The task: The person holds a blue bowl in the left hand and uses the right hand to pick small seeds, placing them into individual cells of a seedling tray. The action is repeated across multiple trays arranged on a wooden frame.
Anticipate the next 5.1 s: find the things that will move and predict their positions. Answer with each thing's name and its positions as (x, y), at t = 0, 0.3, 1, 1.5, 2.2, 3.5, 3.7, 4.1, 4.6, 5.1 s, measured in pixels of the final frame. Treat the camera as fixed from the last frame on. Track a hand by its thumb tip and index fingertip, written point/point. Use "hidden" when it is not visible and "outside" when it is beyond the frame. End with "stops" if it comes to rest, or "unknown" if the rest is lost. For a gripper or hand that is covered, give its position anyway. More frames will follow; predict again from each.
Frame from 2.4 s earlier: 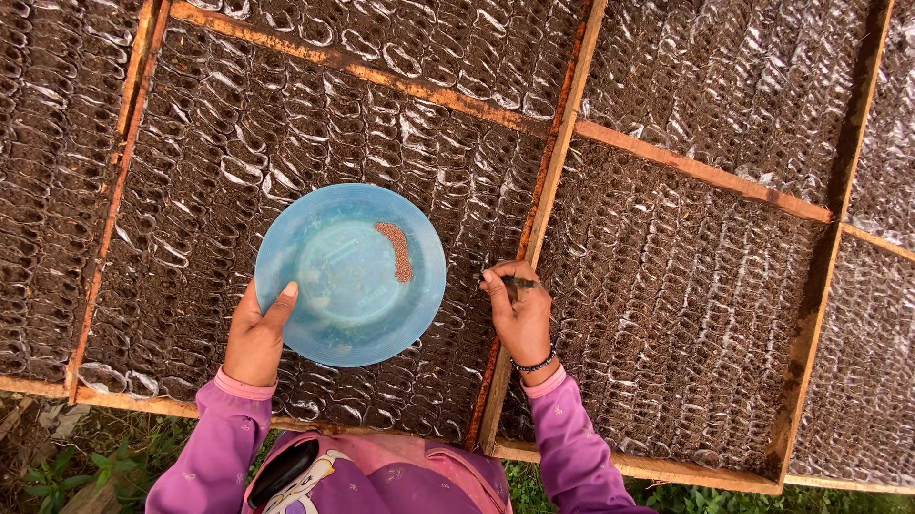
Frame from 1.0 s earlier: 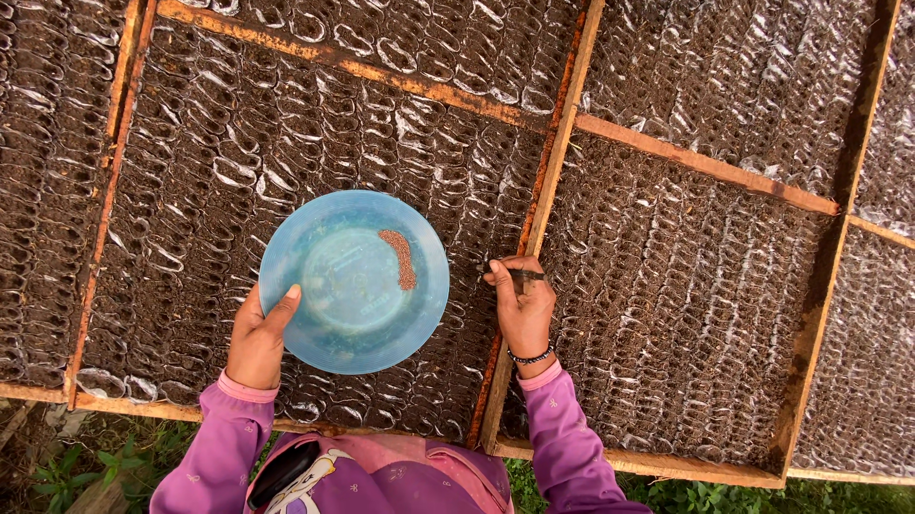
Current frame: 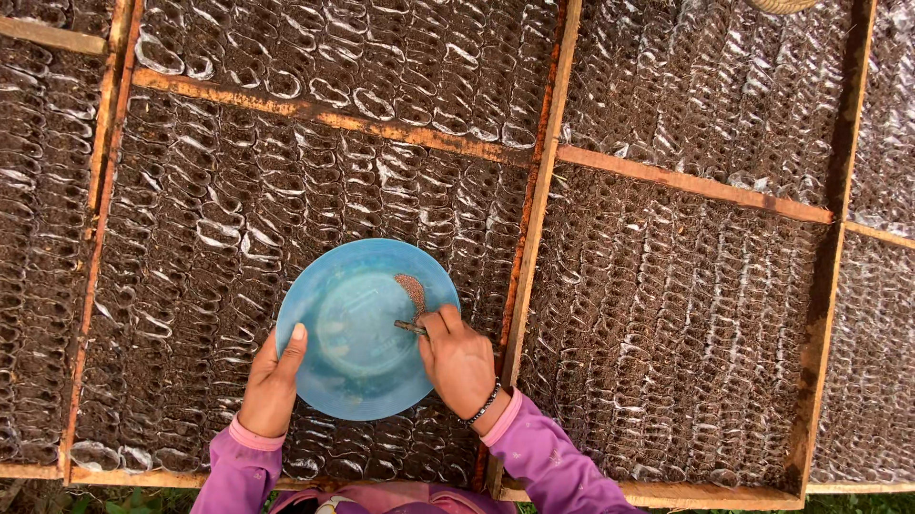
blue plastic bowl: (367, 330) (376, 328) (354, 315) (348, 319) (362, 328) (386, 291) (377, 288) (372, 282) (382, 273) (393, 267)
small dark tweezers: (412, 328) (419, 322) (496, 287) (494, 282) (500, 271) (465, 268) (505, 239) (505, 233) (497, 215) (437, 254)
left hand: (300, 331)/(309, 307) (311, 329)/(319, 303) (284, 326)/(294, 301) (278, 334)/(289, 306) (290, 334)/(304, 314) (333, 301)/(332, 273) (322, 301)/(321, 274) (314, 294)/(307, 266) (327, 280)/(335, 265) (339, 272)/(350, 259)
right hand: (424, 337)/(423, 327) (432, 329)/(429, 318) (478, 286)/(491, 284) (476, 283)/(493, 277) (485, 271)/(495, 273) (458, 272)/(457, 270) (496, 235)/(500, 236) (494, 236)/(496, 238) (482, 215)/(488, 214) (441, 260)/(443, 256)

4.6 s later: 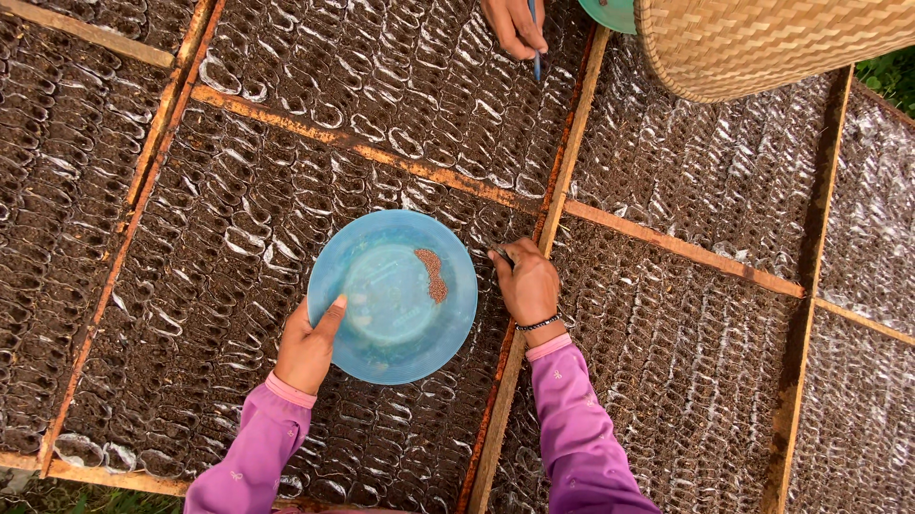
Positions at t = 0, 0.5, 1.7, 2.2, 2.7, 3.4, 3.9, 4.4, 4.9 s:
blue plastic bowl: (392, 297) (403, 293) (393, 285) (393, 285) (394, 284) (400, 280) (396, 276) (398, 273) (404, 278)
small dark tweezers: (505, 256) (445, 285) (508, 240) (509, 239) (512, 231) (437, 277) (520, 218) (509, 235) (440, 277)
left hand: (340, 298)/(349, 284) (352, 291)/(364, 280) (339, 287)/(350, 275) (339, 286)/(353, 278) (340, 283)/(351, 275) (348, 279)/(359, 269) (342, 276)/(353, 263) (345, 275)/(356, 261) (352, 281)/(360, 264)
right hand: (491, 253)/(496, 253) (448, 291)/(450, 287) (493, 239)/(510, 240) (498, 237)/(510, 240) (503, 232)/(517, 233) (447, 288)/(451, 280) (504, 223)/(512, 230) (493, 240)/(494, 244) (443, 286)/(452, 271)

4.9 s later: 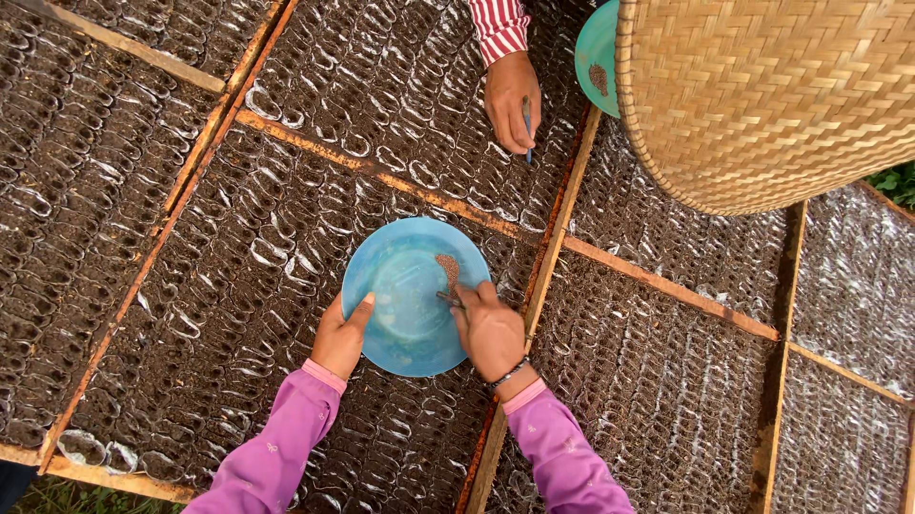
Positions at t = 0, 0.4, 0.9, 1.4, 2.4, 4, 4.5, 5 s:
blue plastic bowl: (416, 297) (417, 296) (414, 297) (407, 309) (409, 328) (412, 340) (412, 340) (414, 326)
small dark tweezers: (450, 298) (472, 298) (486, 277) (527, 240) (500, 333) hidden hidden (484, 325)
left hand: (368, 297)/(375, 281) (369, 293)/(378, 283) (366, 297)/(377, 289) (357, 307)/(368, 300) (346, 329)/(350, 315) (342, 366)/(341, 317) (332, 352)/(311, 301) (350, 324)/(348, 303)
right hand: (453, 307)/(461, 293) (463, 300)/(462, 300) (475, 279)/(476, 283) (513, 245)/(531, 244) (492, 335)/(484, 335) unknown

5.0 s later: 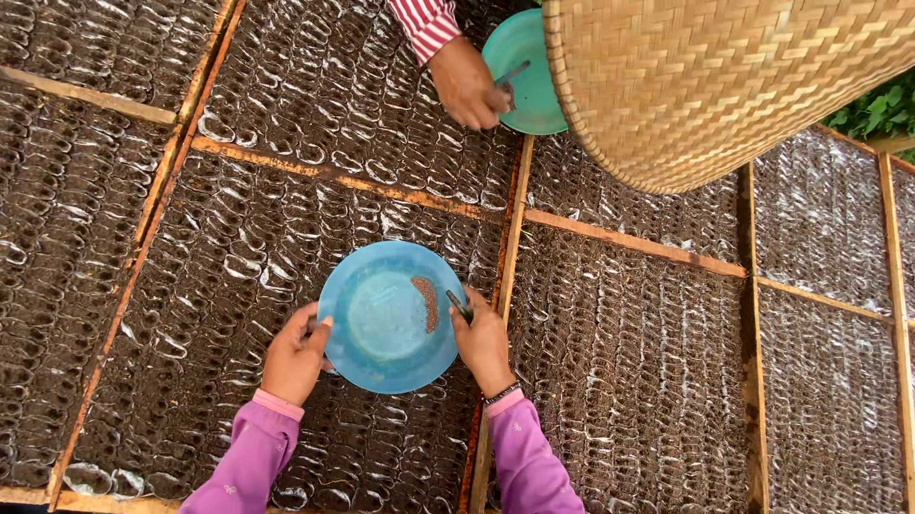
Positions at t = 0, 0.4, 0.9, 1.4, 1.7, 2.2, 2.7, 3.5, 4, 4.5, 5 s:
blue plastic bowl: (392, 317) (409, 310) (422, 294) (418, 292) (418, 293) (418, 297) (422, 300) (421, 303) (403, 308) (400, 307) (410, 319)
small dark tweezers: (459, 306) (472, 293) (460, 283) (517, 242) (510, 247) (475, 279) (466, 295) (501, 269) (505, 258) (500, 260) (494, 269)
left hand: (328, 323)/(324, 305) (359, 298)/(376, 304) (373, 281)/(392, 288) (365, 281)/(386, 282) (366, 281)/(385, 284) (367, 285)/(387, 284) (371, 290)/(389, 293) (370, 296)/(383, 293) (348, 302)/(365, 298) (346, 304)/(364, 304) (353, 311)/(367, 302)
right hand: (454, 309)/(466, 288) (468, 301)/(475, 280) (461, 295)/(465, 280) (504, 248)/(505, 248) (498, 251)/(496, 251) (472, 281)/(476, 280) (464, 295)/(463, 285) (488, 272)/(491, 273) (495, 262)/(508, 261) (492, 266)/(508, 264) (493, 277)/(503, 275)

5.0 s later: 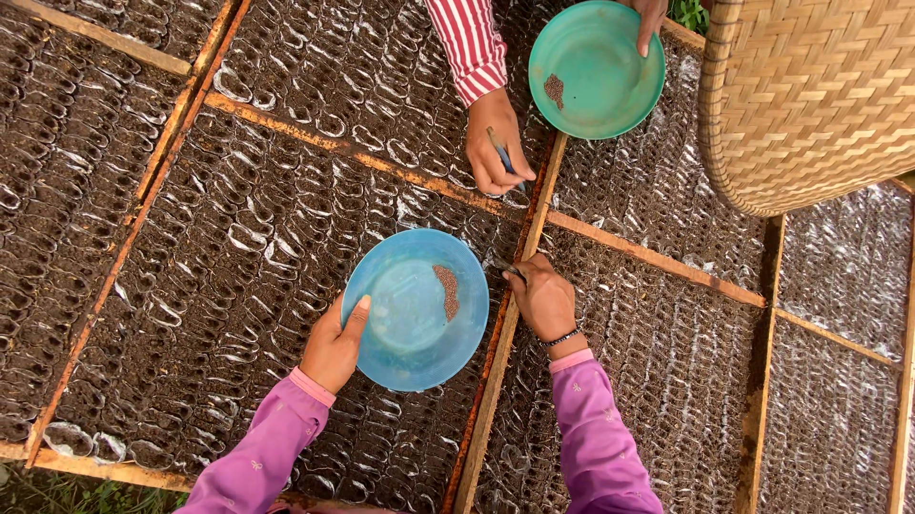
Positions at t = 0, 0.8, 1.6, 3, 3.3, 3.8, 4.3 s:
blue plastic bowl: (416, 310) (408, 320) (417, 330) (393, 342) (391, 357) (402, 371) (395, 373)
small dark tweezers: (508, 267) (529, 287) (464, 327) (509, 311) (505, 324) (433, 369) (486, 346)
left hand: (358, 296)/(373, 288) (355, 307)/(369, 301) (365, 318)/(378, 308) (336, 334)/(355, 320) (332, 346)/(350, 333) (346, 356)/(362, 349) (337, 359)/(354, 355)
right hand: (506, 276)/(517, 274) (518, 290)/(518, 290) (461, 331)/(467, 326) (498, 315)/(501, 314) (493, 327)/(495, 325) (440, 377)/(443, 369) (478, 354)/(477, 348)

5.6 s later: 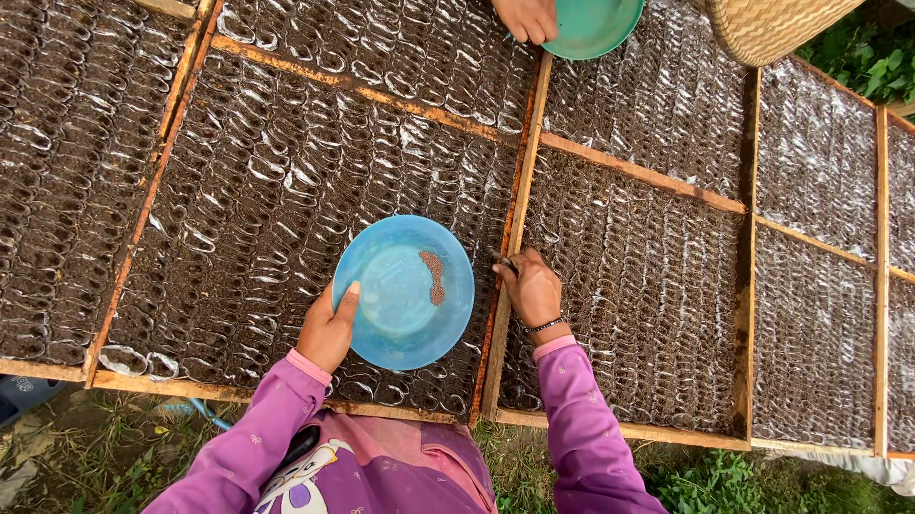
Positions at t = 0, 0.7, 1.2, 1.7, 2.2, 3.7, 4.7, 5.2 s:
blue plastic bowl: (403, 293) (403, 312) (405, 311) (408, 320) (396, 318) (398, 345) (382, 346) (387, 355)
small dark tweezers: (508, 263) (487, 293) (483, 301) (433, 323) (495, 310) (426, 346) (483, 338) (445, 361)
left hand: (349, 283)/(362, 278) (350, 299)/(362, 292) (353, 297)/(364, 293) (353, 306)/(370, 302) (341, 308)/(356, 305) (347, 330)/(359, 320) (330, 330)/(344, 332) (337, 338)/(350, 333)
right hand: (491, 266)/(508, 270) (475, 294)/(482, 293) (474, 304)/(476, 302) (440, 331)/(442, 318) (483, 312)/(484, 311) (432, 357)/(436, 348) (473, 344)/(476, 342) (437, 360)/(442, 359)

